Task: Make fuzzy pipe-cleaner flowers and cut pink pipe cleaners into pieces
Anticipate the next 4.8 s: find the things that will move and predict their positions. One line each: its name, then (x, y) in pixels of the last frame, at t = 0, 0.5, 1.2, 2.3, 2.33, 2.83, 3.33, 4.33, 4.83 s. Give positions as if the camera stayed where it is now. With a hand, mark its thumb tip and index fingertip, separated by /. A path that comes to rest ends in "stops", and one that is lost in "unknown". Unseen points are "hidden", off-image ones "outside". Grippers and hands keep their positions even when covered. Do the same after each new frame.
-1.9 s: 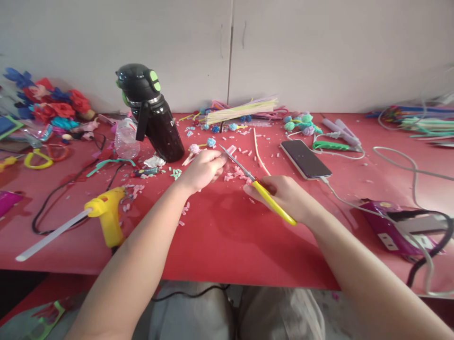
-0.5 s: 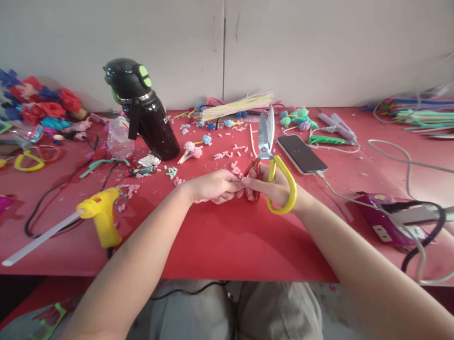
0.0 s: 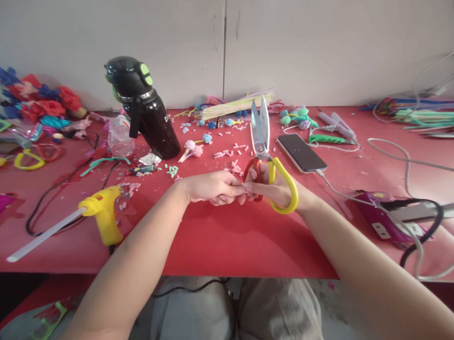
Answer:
large scissors with yellow and red handles: (263, 157) (270, 154) (274, 151) (253, 173) (254, 173) (257, 178) (256, 177) (272, 153) (280, 148)
short bunch of pink pipe cleaners: (243, 188) (238, 165) (242, 171) (223, 139) (224, 140) (228, 152) (225, 157) (243, 177) (243, 170)
left hand: (253, 192)/(239, 203) (240, 167)/(230, 181) (247, 172)/(239, 187) (220, 147)/(217, 158) (221, 148)/(217, 159) (229, 157)/(218, 167) (228, 162)/(221, 168) (251, 179)/(241, 191) (244, 172)/(233, 185)
right hand: (241, 185)/(256, 180) (246, 170)/(264, 176) (243, 173)/(260, 170) (237, 185)/(264, 191) (237, 184)/(264, 191) (248, 187)/(275, 195) (251, 185)/(276, 196) (241, 175)/(258, 173) (251, 165)/(264, 171)

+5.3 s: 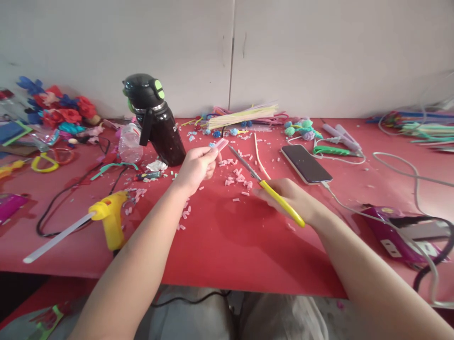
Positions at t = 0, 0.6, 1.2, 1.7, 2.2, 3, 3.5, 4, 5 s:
large scissors with yellow and red handles: (261, 182) (257, 186) (258, 187) (254, 185) (254, 186) (287, 164) (277, 174) (259, 185) (258, 185)
short bunch of pink pipe cleaners: (221, 145) (221, 147) (231, 156) (227, 165) (226, 164) (255, 186) (222, 148) (229, 147) (233, 163)
left hand: (220, 150)/(217, 161) (221, 150)/(219, 162) (230, 160)/(221, 172) (229, 168)/(219, 173) (226, 166)/(221, 173) (261, 188)/(252, 204) (225, 147)/(219, 165) (229, 150)/(218, 167) (235, 164)/(224, 174)
right hand: (248, 194)/(275, 199) (246, 197)/(268, 203) (246, 197)/(275, 206) (250, 195)/(274, 207) (246, 193)/(270, 205) (254, 183)/(267, 182) (258, 179)/(282, 194) (243, 195)/(270, 200) (257, 194)/(273, 206)

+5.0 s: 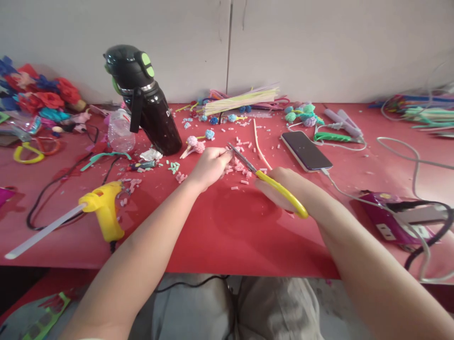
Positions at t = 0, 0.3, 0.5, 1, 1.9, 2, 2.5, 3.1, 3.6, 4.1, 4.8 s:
large scissors with yellow and red handles: (258, 173) (256, 173) (262, 170) (282, 152) (260, 176) (260, 175) (261, 177) (259, 173) (275, 154) (283, 148) (268, 164)
short bunch of pink pipe cleaners: (231, 151) (231, 151) (230, 150) (253, 173) (223, 134) (229, 139) (234, 143) (231, 152) (240, 161) (252, 175) (218, 132)
left hand: (233, 152)/(222, 163) (232, 152)/(226, 161) (232, 150)/(225, 163) (260, 176)/(251, 190) (227, 134)/(215, 152) (231, 141)/(217, 157) (235, 147)/(220, 161) (232, 156)/(224, 160) (244, 160)/(235, 171) (259, 176)/(247, 190) (221, 129)/(216, 149)
right hand: (255, 183)/(272, 194) (255, 184)/(269, 191) (249, 178)/(275, 195) (249, 170)/(267, 172) (244, 184)/(271, 191) (244, 182)/(270, 191) (250, 185)/(277, 197) (251, 181)/(270, 190) (251, 164)/(267, 186) (250, 172)/(265, 172) (252, 168)/(270, 191)

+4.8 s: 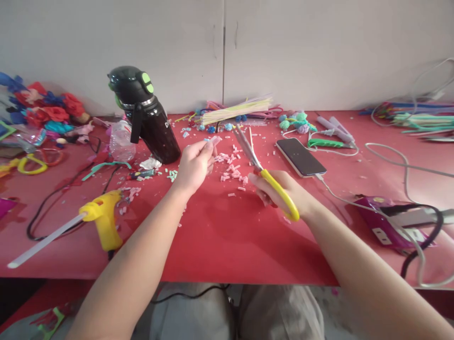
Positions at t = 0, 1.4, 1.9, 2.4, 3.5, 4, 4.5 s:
large scissors with yellow and red handles: (262, 171) hidden (258, 175) (274, 157) (293, 156) (279, 156) (248, 164)
short bunch of pink pipe cleaners: (214, 142) (227, 161) (231, 162) (250, 184) hidden hidden hidden
left hand: (216, 139)/(212, 158) (232, 163)/(226, 170) (233, 161)/(230, 173) (257, 185)/(245, 198) (206, 165)/(208, 160) (195, 158)/(200, 154) (221, 170)/(226, 163)

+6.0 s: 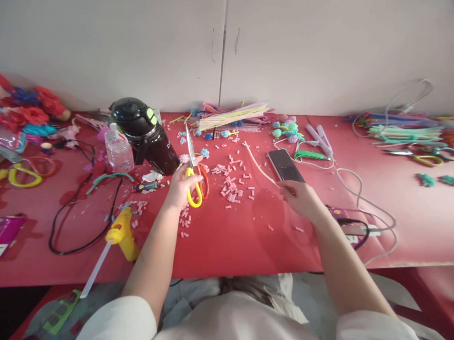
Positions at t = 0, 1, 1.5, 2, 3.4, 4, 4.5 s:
large scissors with yellow and red handles: (194, 167) (198, 168) (200, 169) (201, 168) (197, 169) (188, 166) (182, 165)
long pale pink pipe cleaner: (261, 170) (281, 185) (274, 192) (255, 182) (251, 154) stops
left hand: (202, 175)/(203, 157) (207, 177)/(207, 160) (209, 177)/(208, 161) (210, 178)/(210, 161) (205, 176)/(204, 161) (198, 173)/(198, 160) (193, 171)/(191, 158)
right hand: (282, 189)/(275, 186) (310, 217)/(304, 213) (294, 222)/(288, 218) (282, 209)/(276, 205) (258, 194)/(253, 194) (235, 145)/(233, 146) (216, 147)/(214, 146)

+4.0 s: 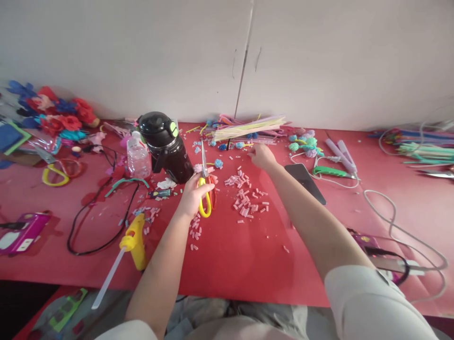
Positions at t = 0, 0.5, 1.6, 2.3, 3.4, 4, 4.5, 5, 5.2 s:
large scissors with yellow and red handles: (204, 176) (198, 175) (197, 177) (195, 176) (222, 185) (306, 175) (306, 176) (304, 176) (301, 176)
pile of cut pink pipe cleaner pieces: (245, 196) (245, 196) (245, 196) (245, 196) (245, 196) (245, 196) (245, 196) (267, 187) (263, 185)
left hand: (214, 184)/(214, 170) (209, 181)/(208, 168) (207, 182)/(206, 166) (205, 181)/(205, 166) (237, 190)/(235, 177) (255, 238)/(249, 235) (274, 231)/(278, 227) (258, 191)/(259, 188) (253, 192)/(255, 189)
right hand: (250, 155)/(248, 156) (231, 157)/(229, 155) (229, 179)/(226, 182) (225, 183)/(220, 186) (233, 218)/(230, 203) (287, 179)/(296, 182) (289, 183)/(297, 185) (288, 185)/(295, 185) (286, 185)/(292, 185)

